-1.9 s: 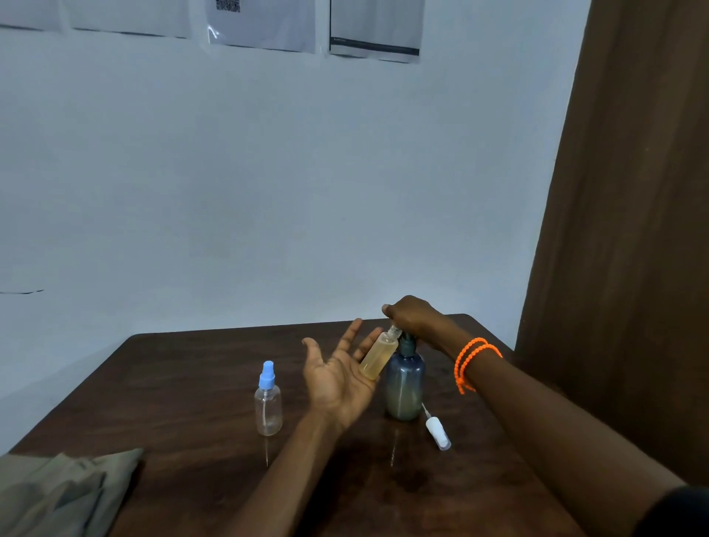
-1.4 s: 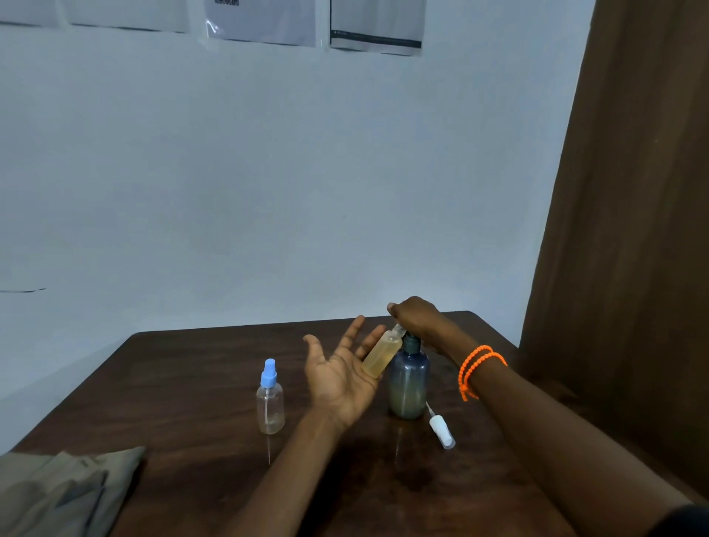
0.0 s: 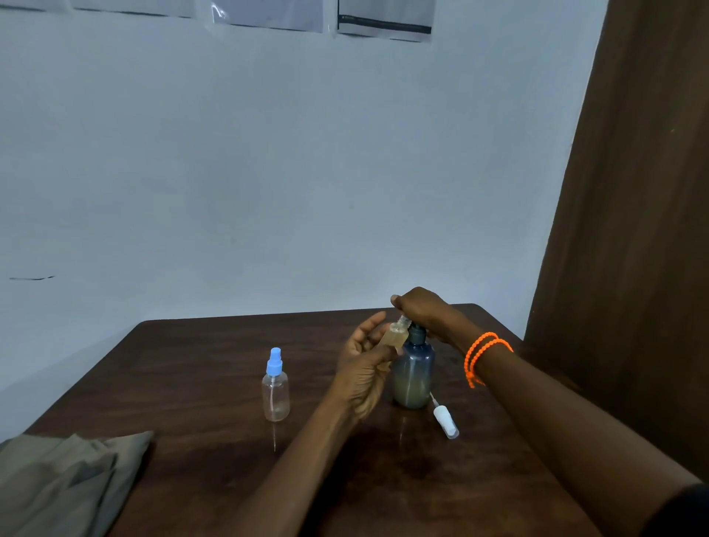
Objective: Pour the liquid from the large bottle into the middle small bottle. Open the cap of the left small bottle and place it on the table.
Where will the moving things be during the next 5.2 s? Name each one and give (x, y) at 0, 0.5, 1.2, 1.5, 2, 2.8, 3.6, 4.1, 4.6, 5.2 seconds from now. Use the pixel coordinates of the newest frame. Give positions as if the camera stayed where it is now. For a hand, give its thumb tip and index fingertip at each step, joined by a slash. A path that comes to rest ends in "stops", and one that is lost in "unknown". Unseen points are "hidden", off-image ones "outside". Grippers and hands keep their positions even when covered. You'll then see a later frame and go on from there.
slim small clear bottle: (393, 338) (393, 339) (393, 337) (402, 336) (398, 339) (385, 336) (377, 371) (366, 380) stops
wider small clear bottle: (276, 397) (276, 397) (276, 397) (276, 397) (276, 397) (276, 397) (276, 397) (276, 397) (276, 397) (313, 371)
blue spray cap with tube: (275, 361) (275, 361) (275, 361) (275, 361) (275, 361) (275, 361) (275, 361) (275, 361) (275, 359) (365, 318)
left hand: (399, 355)/(388, 321) (405, 350)/(388, 327) (402, 353)/(387, 329) (405, 353)/(389, 328) (403, 355)/(388, 329) (401, 353)/(384, 327) (376, 385)/(357, 354) (386, 386)/(337, 339) (298, 410)/(256, 371) (329, 383)/(321, 359)
right hand: (396, 300)/(404, 313) (395, 300)/(403, 314) (397, 299)/(405, 312) (395, 297)/(403, 313) (394, 299)/(401, 313) (388, 298)/(395, 313) (394, 285)/(400, 308) (408, 246)/(404, 294) (251, 365)/(275, 348) (357, 325)/(362, 314)

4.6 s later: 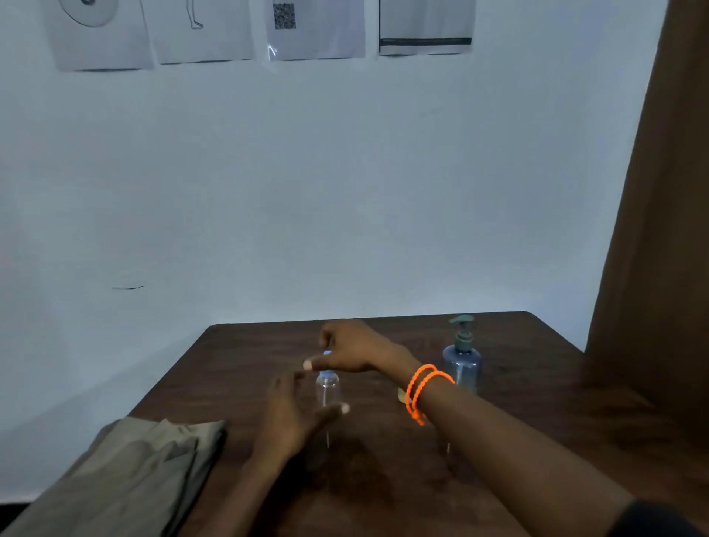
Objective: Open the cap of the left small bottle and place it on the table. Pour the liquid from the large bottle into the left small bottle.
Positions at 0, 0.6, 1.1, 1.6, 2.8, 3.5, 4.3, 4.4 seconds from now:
wider small clear bottle: (328, 393) (362, 373) (396, 359) (437, 352) (434, 341) (440, 344) (446, 352) (444, 352)
blue spray cap with tube: (327, 361) (410, 326) (470, 419) stops
left hand: (348, 409)/(309, 372) (377, 385)/(368, 362) (421, 365)/(393, 340) (456, 362)/(437, 330) (456, 348)/(437, 321) (461, 341)/(444, 323) (459, 380)/(425, 323) (453, 380)/(422, 330)
right hand: (306, 366)/(326, 351) (402, 331)/(407, 321) (446, 419)/(466, 414) (433, 300)/(437, 311) (442, 317)/(438, 324) (439, 314)/(443, 324) (435, 314)/(438, 327) (436, 313)/(438, 328)

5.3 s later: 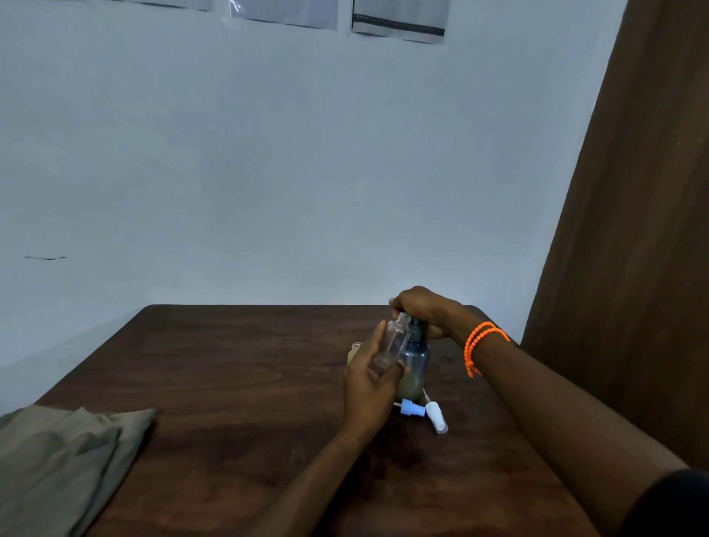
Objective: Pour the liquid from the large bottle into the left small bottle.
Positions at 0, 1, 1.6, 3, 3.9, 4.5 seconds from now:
wider small clear bottle: (391, 343) (411, 357) stops
large blue pump bottle: (413, 367) (436, 389) stops
left hand: (394, 366)/(383, 320) (415, 373)/(408, 341) (397, 367)/(404, 360) (389, 365)/(410, 370) stops
right hand: (394, 308)/(395, 314) (413, 315)/(418, 325) (411, 311)/(418, 323) (411, 297)/(419, 318) (411, 299)/(421, 313) (413, 300)/(420, 319)

